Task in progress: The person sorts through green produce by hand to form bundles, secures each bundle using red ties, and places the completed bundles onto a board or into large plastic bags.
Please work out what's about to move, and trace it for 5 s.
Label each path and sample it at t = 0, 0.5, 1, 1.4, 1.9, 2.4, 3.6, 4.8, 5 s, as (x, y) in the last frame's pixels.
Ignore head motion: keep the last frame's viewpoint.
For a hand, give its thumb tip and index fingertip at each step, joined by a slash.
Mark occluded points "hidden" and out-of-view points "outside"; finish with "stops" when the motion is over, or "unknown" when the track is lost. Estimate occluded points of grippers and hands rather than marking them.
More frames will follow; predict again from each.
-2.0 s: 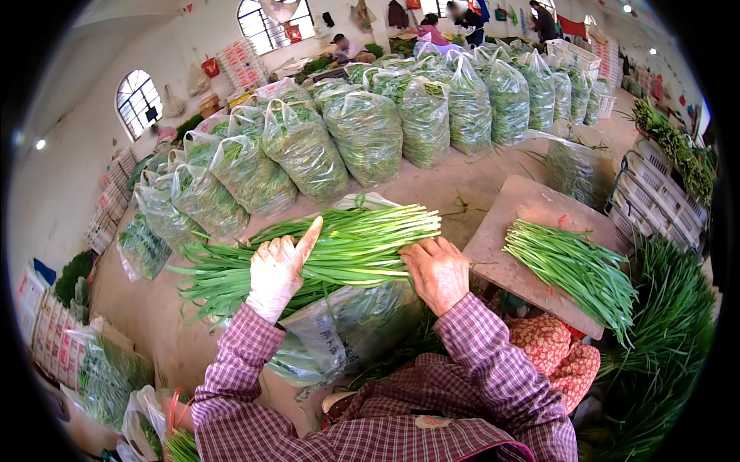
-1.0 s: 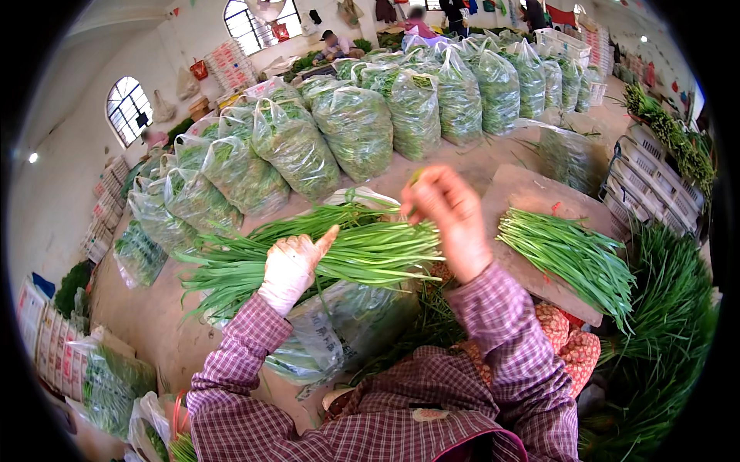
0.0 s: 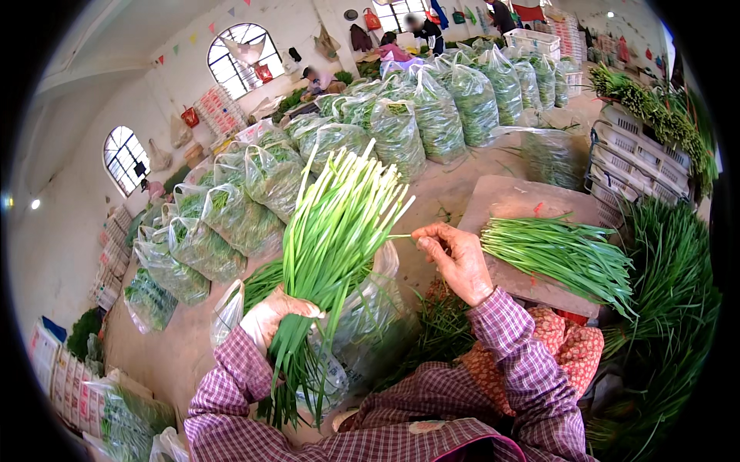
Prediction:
large bunch of trimmed garlic chives: (321, 263) (338, 284) (338, 296) (340, 306) (350, 313) (359, 314) (369, 320) (342, 316) (340, 318)
left hand: (312, 311)/(318, 292) (334, 342)/(342, 321) (338, 350)/(343, 328) (334, 359)/(339, 336) (347, 361)/(345, 327) (352, 363)/(353, 330) (352, 367)/(357, 340) (329, 370)/(343, 354) (329, 370)/(343, 355)
right hand: (426, 242)/(420, 238) (393, 238)/(401, 233) (388, 254)/(393, 247) (440, 222)/(439, 220) (383, 257)/(388, 249) (449, 209)/(451, 205) (423, 238)/(412, 229) (405, 245)/(410, 241) (407, 246)/(411, 235)

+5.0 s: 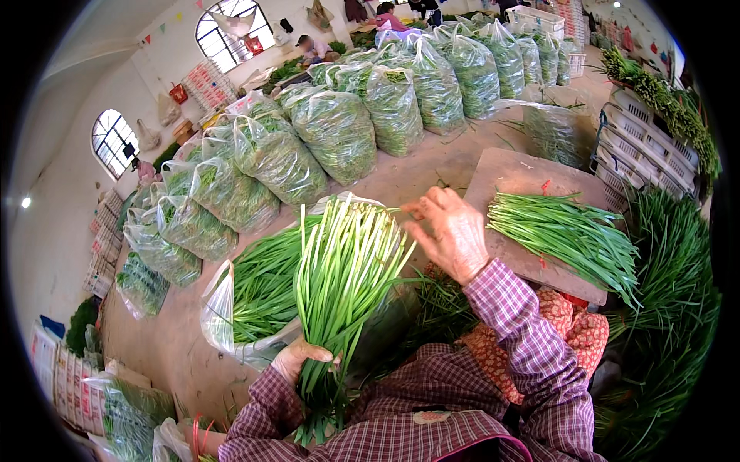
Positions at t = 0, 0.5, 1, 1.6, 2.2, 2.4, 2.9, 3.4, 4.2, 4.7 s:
large bunch of trimmed garlic chives: (338, 300) (341, 301) (334, 307) (334, 307) (338, 305) (334, 304) (323, 310) (323, 307) (325, 306) (329, 301)
right hand: (413, 222)/(418, 210) (400, 224)/(403, 219) (382, 232)/(391, 220) (412, 210)/(419, 210) (407, 229)/(414, 227) (395, 224)/(401, 227) (362, 265)/(368, 260) (446, 231)/(449, 223) (431, 258)/(436, 242) (434, 255)/(425, 257)

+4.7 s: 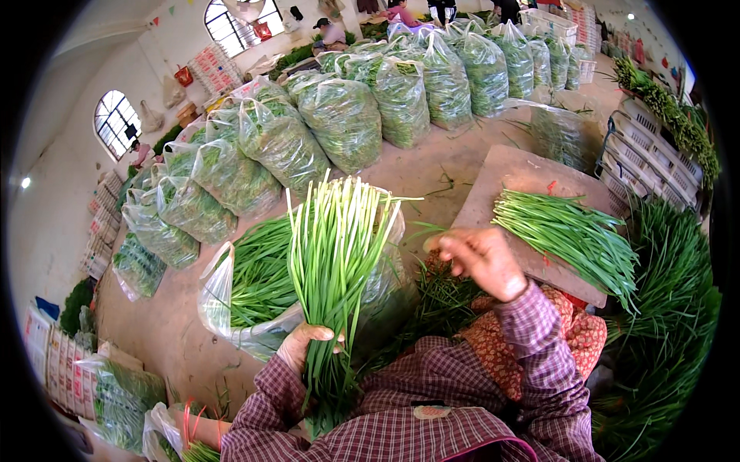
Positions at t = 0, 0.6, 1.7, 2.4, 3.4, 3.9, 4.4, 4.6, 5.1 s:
large bunch of trimmed garlic chives: (333, 286) (364, 241) (480, 235) (459, 246) (408, 284) (425, 298) (417, 297) (422, 298) (429, 298)
left hand: (326, 334)/(340, 325) (380, 288)/(376, 265) (390, 194)/(388, 176) (391, 143)/(385, 134) (338, 224)/(383, 183) (362, 223)/(397, 192) (372, 214)/(403, 193) (378, 213)/(407, 193) (361, 233)/(410, 188)
right hand: (444, 244)/(434, 246) (404, 268)/(424, 210) (485, 247)/(452, 235) (457, 277)/(444, 258) (407, 335)/(432, 254) (434, 268)/(443, 238) (377, 266)/(388, 262) (377, 274)/(390, 267) (386, 232)/(410, 225)

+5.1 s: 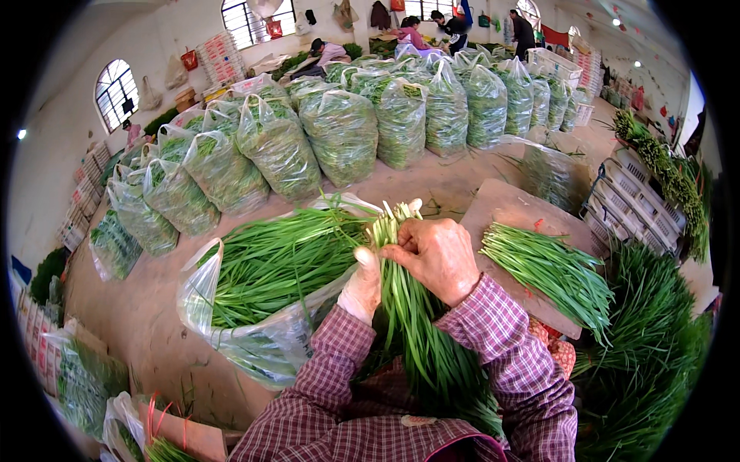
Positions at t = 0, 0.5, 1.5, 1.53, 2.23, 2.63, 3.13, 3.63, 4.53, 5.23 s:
large bunch of trimmed garlic chives: (422, 318) (436, 321) (377, 182) (370, 180) (635, 184) (550, 261) (546, 259) (546, 262) (550, 265) (543, 262)
left hand: (366, 250)/(411, 212) (410, 273)/(419, 235) (324, 64)/(323, 43) (329, 65)/(326, 44) (625, 141)/(611, 107) (506, 218)/(504, 210) (518, 276)/(527, 227) (502, 205)/(497, 198) (503, 250)/(496, 247) (518, 271)/(518, 231)
right hand: (387, 251)/(409, 247) (376, 239)/(376, 217) (453, 273)/(464, 234) (445, 259)/(464, 209) (623, 207)/(645, 160) (535, 272)/(539, 233) (529, 271)/(540, 228) (528, 255)/(539, 233) (530, 252)/(541, 235) (534, 259)/(546, 236)

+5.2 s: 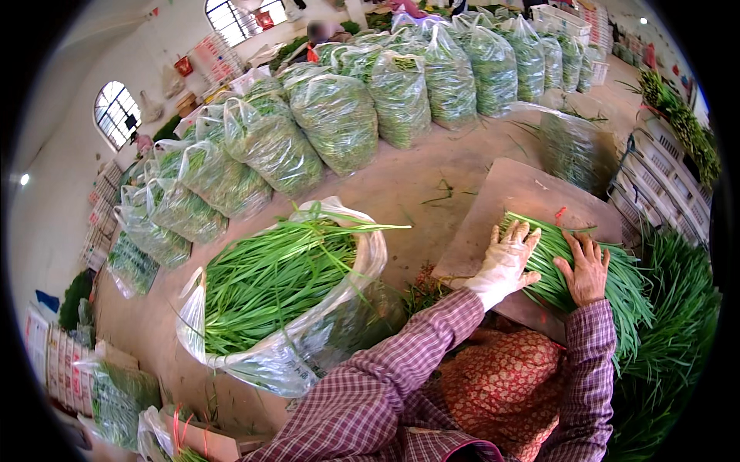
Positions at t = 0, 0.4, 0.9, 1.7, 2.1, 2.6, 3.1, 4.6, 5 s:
smaller bunch of garlic chives: hidden hidden hidden hidden hidden (300, 264) (266, 267) (323, 252) (394, 194)
left hand: (536, 278)/(536, 228) (393, 237)/(396, 210) (408, 209)/(411, 209) (314, 230)/(309, 223) (331, 249)/(332, 212) (309, 262)/(314, 216) (293, 242)/(292, 225) (308, 292)/(292, 241) (305, 292)/(289, 253)
right hand: (556, 262)/(570, 233) (547, 260)/(557, 232) (447, 285)/(450, 271) (404, 289)/(405, 278) (409, 297)/(412, 289) (401, 298)/(406, 291) (391, 290)/(393, 281) (391, 194)/(384, 198) (537, 107)/(518, 112)

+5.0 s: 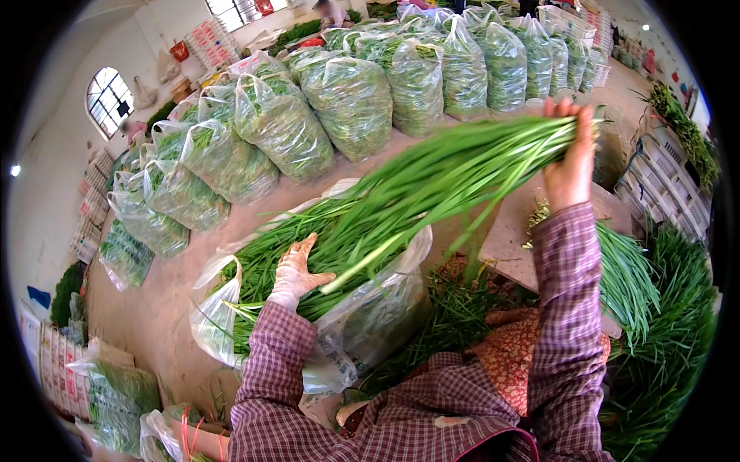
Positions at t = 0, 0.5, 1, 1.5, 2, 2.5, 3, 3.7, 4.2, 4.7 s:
smaller bunch of garlic chives: (451, 173) (519, 135) (512, 156) (547, 181) (526, 220) (483, 298) (504, 299) (433, 289) (416, 285) (400, 287)
left hand: (332, 279)/(313, 237) (321, 275)/(301, 224) (510, 306)/(540, 294) (498, 368)/(530, 351) outside (428, 231)/(440, 209) (490, 299)/(444, 175) (433, 337)/(442, 292) (425, 322)/(424, 295) (410, 324)/(410, 289)
right hand: (589, 107)/(570, 109) (635, 94)/(620, 91) (613, 80)/(595, 79) (638, 82)/(616, 82) (604, 99)/(591, 103) (445, 191)/(431, 171) (497, 189)/(491, 183) (547, 157)/(522, 173) (463, 236)/(470, 222) (435, 266)/(480, 189)

